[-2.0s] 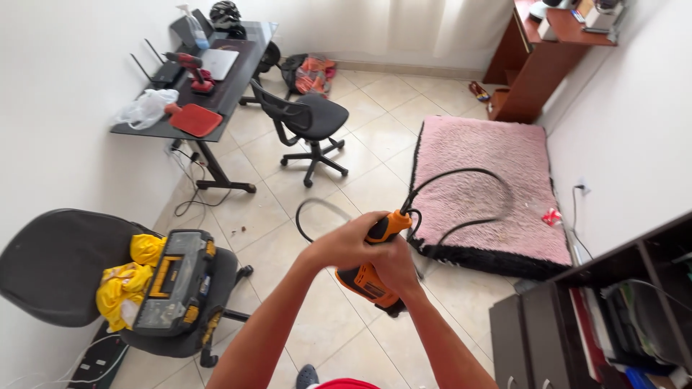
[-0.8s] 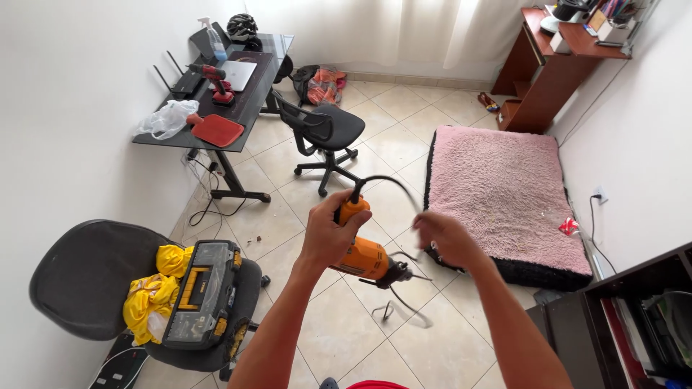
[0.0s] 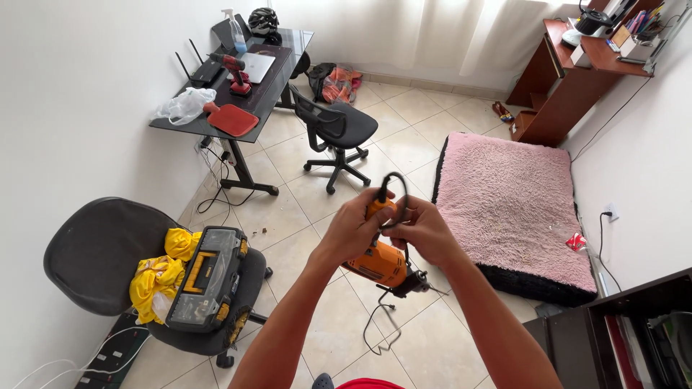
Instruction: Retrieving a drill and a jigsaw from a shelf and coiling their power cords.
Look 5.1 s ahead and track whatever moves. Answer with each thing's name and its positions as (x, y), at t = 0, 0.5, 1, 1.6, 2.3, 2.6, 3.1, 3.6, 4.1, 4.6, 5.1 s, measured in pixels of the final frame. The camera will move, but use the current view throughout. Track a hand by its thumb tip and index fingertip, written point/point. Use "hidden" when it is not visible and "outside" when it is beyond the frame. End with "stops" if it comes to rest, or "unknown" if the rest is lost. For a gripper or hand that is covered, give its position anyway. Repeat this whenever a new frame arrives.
orange corded drill: (378, 260) (381, 254) (353, 228) (391, 162) (441, 101) (441, 52) (436, 3) (433, 2) (435, 6) outside outside
left hand: (394, 207)/(391, 195) (390, 219)/(398, 179) (367, 173)/(378, 160) (393, 111)/(395, 130) (471, 41)/(465, 66) (473, 20)/(460, 44) outside/(441, 7) outside outside outside outside
right hand: (383, 231)/(383, 226) (379, 220)/(374, 219) (361, 191)/(357, 186) (389, 129)/(391, 122) (467, 55)/(468, 57) (455, 3)/(463, 1) outside outside/(451, 2) outside outside outside

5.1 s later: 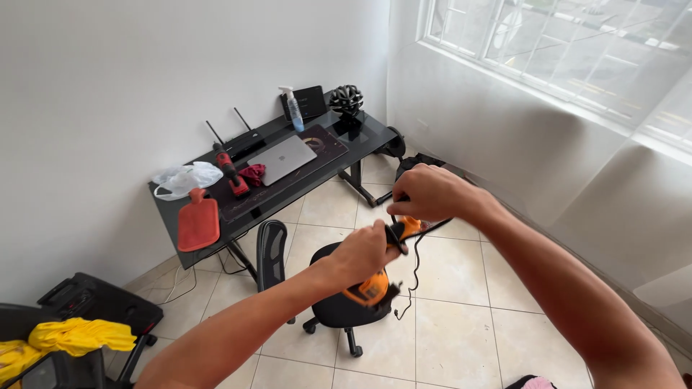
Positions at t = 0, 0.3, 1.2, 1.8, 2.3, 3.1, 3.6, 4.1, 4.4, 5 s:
orange corded drill: (371, 284) (359, 265) (377, 273) (380, 250) (377, 281) (356, 268) (367, 256) (365, 282) (358, 266) (372, 309)
left hand: (405, 259)/(379, 245) (382, 231)/(361, 220) (382, 250)/(390, 222) (371, 221)/(370, 209) (374, 238)/(385, 226) (388, 219)/(380, 175) (366, 212)/(366, 185) (399, 244)/(396, 222) (378, 220)/(376, 191) (403, 269)/(405, 203)
right hand: (392, 223)/(404, 222) (390, 235)/(398, 236) (392, 233)/(382, 223) (396, 216)/(392, 200) (413, 213)/(413, 217) (416, 207)/(423, 214) (438, 229)/(439, 238) (387, 215)/(405, 208) (404, 250)/(418, 262) (415, 227)/(410, 209)

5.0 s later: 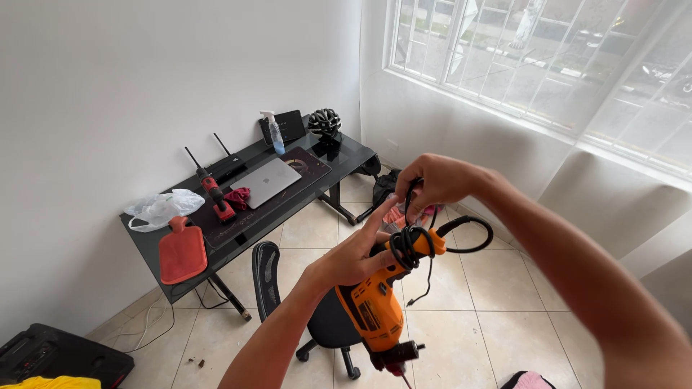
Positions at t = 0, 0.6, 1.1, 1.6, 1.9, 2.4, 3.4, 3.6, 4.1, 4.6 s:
orange corded drill: (375, 299) (361, 252) (375, 278) (373, 269) (361, 239) (378, 289) (367, 278) (374, 284) (347, 240) (355, 287)
left hand: (403, 256)/(398, 196) (379, 211)/(374, 176) (392, 234)/(383, 176) (400, 230)/(384, 181) (360, 195)/(351, 175) (405, 253)/(409, 217) (388, 242)/(394, 200) (401, 248)/(391, 191) (359, 203)/(348, 172) (371, 252)/(374, 215)
right hand: (407, 218)/(400, 203) (426, 217)/(425, 220) (404, 204)/(408, 202) (380, 207)/(385, 199) (445, 235)/(436, 236) (409, 193)/(414, 187) (420, 199)/(421, 197) (393, 185)/(395, 175) (416, 219)/(416, 225) (398, 194)/(390, 190)

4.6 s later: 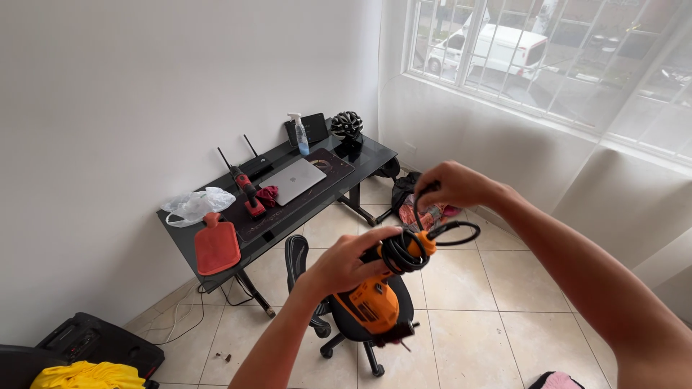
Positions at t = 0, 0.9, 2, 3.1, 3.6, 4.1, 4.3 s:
orange corded drill: (373, 296) (367, 284) (401, 337) (94, 349) (41, 270) (129, 201) (132, 194)
left hand: (391, 261)/(396, 225) (379, 247)/(365, 216) (380, 295)/(351, 265) (107, 313)/(40, 318) (31, 261)/(5, 275) (119, 220)/(102, 230) (138, 217)/(123, 222)
right hand: (421, 206)/(413, 201) (405, 253)/(401, 242) (405, 250)/(408, 248) (189, 254)/(189, 254) (181, 262)/(173, 287) (159, 193)/(164, 196) (149, 185)/(159, 182)

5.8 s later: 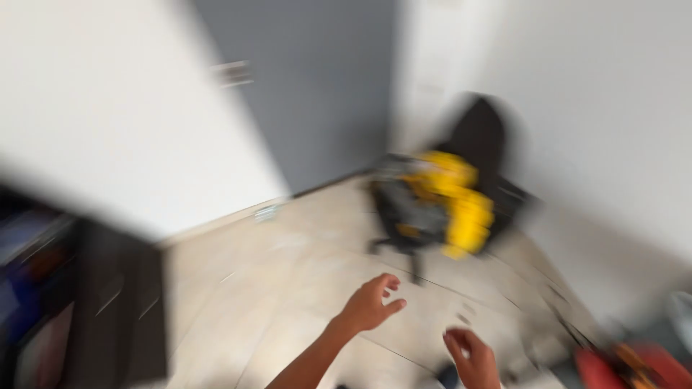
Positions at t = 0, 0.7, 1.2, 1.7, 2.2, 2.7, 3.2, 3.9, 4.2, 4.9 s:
green corded jigsaw: hidden outside outside outside outside outside outside outside outside (73, 245)

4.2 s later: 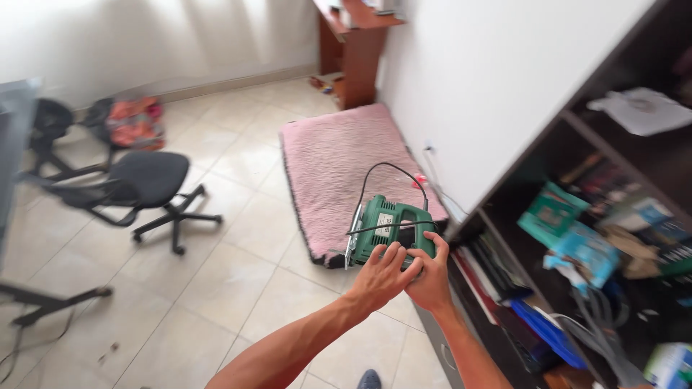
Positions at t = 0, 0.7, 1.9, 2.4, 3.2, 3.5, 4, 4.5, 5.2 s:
green corded jigsaw: (391, 231) (275, 288) (264, 221) (285, 205) (281, 235) (273, 257) (249, 256) (237, 239) (252, 244)
left hand: (398, 269)/(413, 260) (251, 308)/(243, 279) (220, 251)/(212, 222) (218, 240)/(243, 234) (248, 237)/(215, 190) (257, 260)/(242, 245) (231, 256)/(221, 234) (223, 245)/(213, 234) (233, 225)/(241, 249)
right hand: (400, 271)/(404, 254) (369, 217)/(375, 210) (282, 197)/(289, 195) (314, 174)/(305, 178) (310, 195)/(308, 191) (300, 197)/(289, 193) (348, 167)/(352, 162) (296, 201)/(286, 204) (230, 255)/(237, 254)

